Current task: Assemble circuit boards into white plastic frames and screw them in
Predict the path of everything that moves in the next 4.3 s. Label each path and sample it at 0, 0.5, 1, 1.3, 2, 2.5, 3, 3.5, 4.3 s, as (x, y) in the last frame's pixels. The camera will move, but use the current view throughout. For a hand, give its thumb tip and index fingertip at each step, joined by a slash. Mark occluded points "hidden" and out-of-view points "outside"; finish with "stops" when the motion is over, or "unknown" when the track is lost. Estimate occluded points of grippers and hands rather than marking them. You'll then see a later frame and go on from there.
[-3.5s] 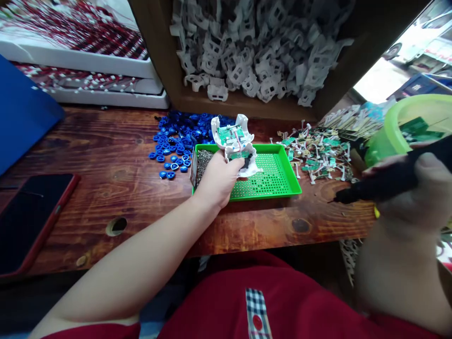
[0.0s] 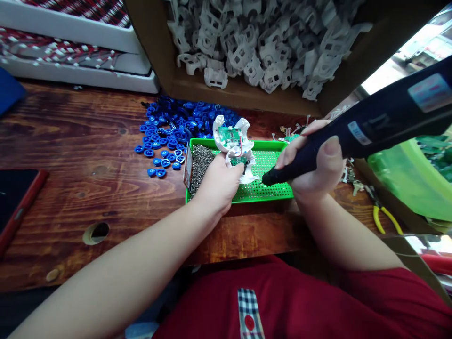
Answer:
dark electric screwdriver: (353, 134) (363, 140) (366, 112) (364, 110) (378, 118) (359, 121) (354, 125) (422, 91) (449, 49)
white plastic frame with two circuit boards: (234, 149) (235, 150) (243, 155) (243, 154) (244, 153) (232, 149) (235, 149) (245, 155) (251, 160)
left hand: (250, 165)/(248, 150) (252, 168)/(251, 154) (257, 172)/(258, 158) (257, 171)/(257, 156) (255, 170)/(251, 152) (248, 166)/(244, 148) (249, 167)/(243, 147) (262, 173)/(255, 154) (269, 175)/(259, 159)
right hand: (332, 140)/(309, 136) (379, 129)/(346, 126) unknown

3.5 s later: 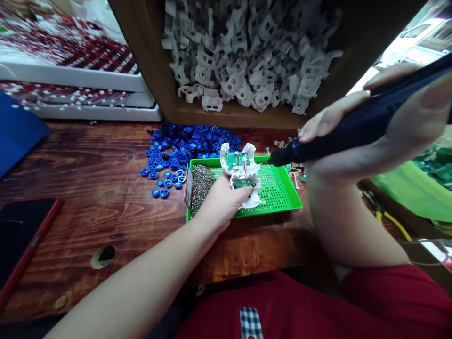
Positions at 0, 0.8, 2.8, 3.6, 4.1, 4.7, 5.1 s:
dark electric screwdriver: (364, 122) (378, 92) (374, 98) (385, 78) (417, 93) (342, 117) (336, 120)
white plastic frame with two circuit boards: (241, 172) (247, 176) (251, 179) (253, 182) (235, 170) (227, 165) (229, 164)
left hand: (258, 188)/(251, 170) (264, 190)/(255, 174) (268, 198)/(262, 181) (268, 198)/(259, 175) (257, 183)/(250, 172) (248, 178)/(234, 159) (253, 182)/(235, 158)
right hand: (443, 67)/(379, 93) (359, 80)/(324, 95) (435, 30)/(357, 68) (366, 58)/(324, 89) (398, 85)/(350, 98) (306, 137)/(296, 137) (300, 140)/(293, 142)

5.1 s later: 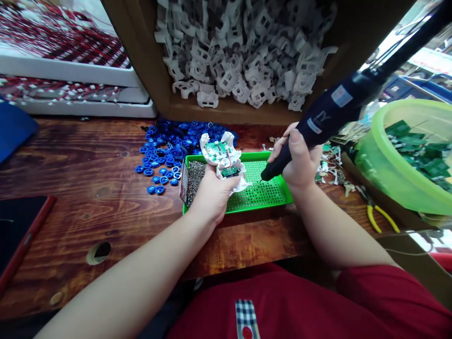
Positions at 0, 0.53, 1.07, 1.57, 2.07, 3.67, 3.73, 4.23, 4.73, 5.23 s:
dark electric screwdriver: (326, 115) (352, 117) (320, 112) (303, 124) (330, 132) (320, 121) (314, 122) hidden outside outside
white plastic frame with two circuit boards: (224, 160) (229, 161) (228, 164) (227, 166) (217, 160) (227, 160) (228, 160) (226, 162) (236, 161) (280, 197)
left hand: (248, 177)/(230, 154) (253, 181)/(248, 165) (251, 181)/(248, 164) (248, 185)/(246, 165) (241, 177)/(236, 161) (254, 184)/(251, 166) (254, 183)/(251, 168) (252, 182)/(250, 162) (256, 185)/(249, 166) (299, 218)/(280, 194)

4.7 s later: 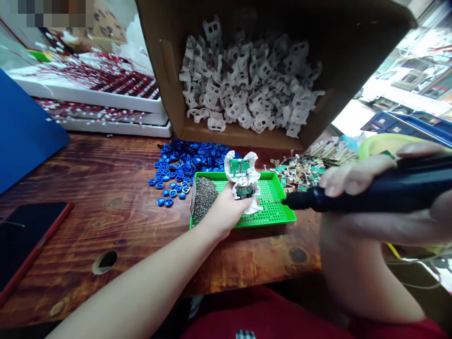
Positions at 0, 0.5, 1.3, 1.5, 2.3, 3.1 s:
dark electric screwdriver: (438, 206) outside outside stops
white plastic frame with two circuit boards: (243, 180) (281, 213) (317, 301) (313, 290) (296, 266) (285, 257)
left hand: (260, 202)/(254, 185) (299, 233)/(282, 211) (325, 327)/(314, 276) (320, 314)/(308, 269) (300, 300)/(294, 260) (287, 287)/(286, 261)

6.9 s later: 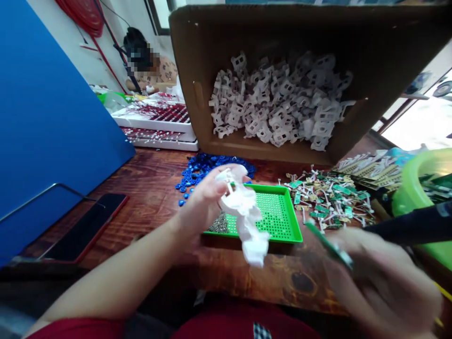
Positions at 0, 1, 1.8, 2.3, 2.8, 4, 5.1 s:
white plastic frame: (244, 215) (246, 234) (247, 236) (250, 229) (251, 230) (241, 214) (250, 207)
rectangular green circuit board: hidden (256, 218) (255, 217) (255, 217) (255, 221) (241, 199) (253, 193)
left hand: (233, 181)/(238, 169) (235, 197)/(267, 205) (249, 212)/(249, 207) (247, 215)/(244, 203) (256, 220)/(248, 205) (237, 199)/(239, 196) (243, 198)/(252, 191)

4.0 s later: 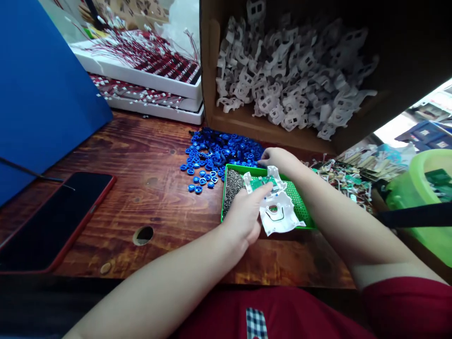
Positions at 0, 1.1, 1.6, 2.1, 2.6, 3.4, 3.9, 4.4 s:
white plastic frame: (274, 202) (283, 194) (279, 193) (271, 190) (284, 194) stops
rectangular green circuit board: (263, 185) (275, 179) (272, 176) (260, 175) (271, 182) (271, 183) (271, 183) hidden
small green circuit board with wire: hidden hidden hidden hidden hidden (324, 172) (330, 196) (305, 173)
left hand: (276, 186)/(274, 182) (283, 184)/(285, 177) (282, 185)/(284, 172) (292, 204)/(272, 178) (297, 204)/(294, 195) (317, 215)/(295, 180) (331, 198)/(332, 192) (307, 177)/(299, 174)
right hand: (258, 163)/(263, 162) (293, 213)/(284, 205) (290, 207)/(289, 202) (337, 177)/(330, 173) (330, 191)/(320, 190) (331, 197)/(328, 197) (344, 208)/(344, 207) (321, 193)/(326, 174)

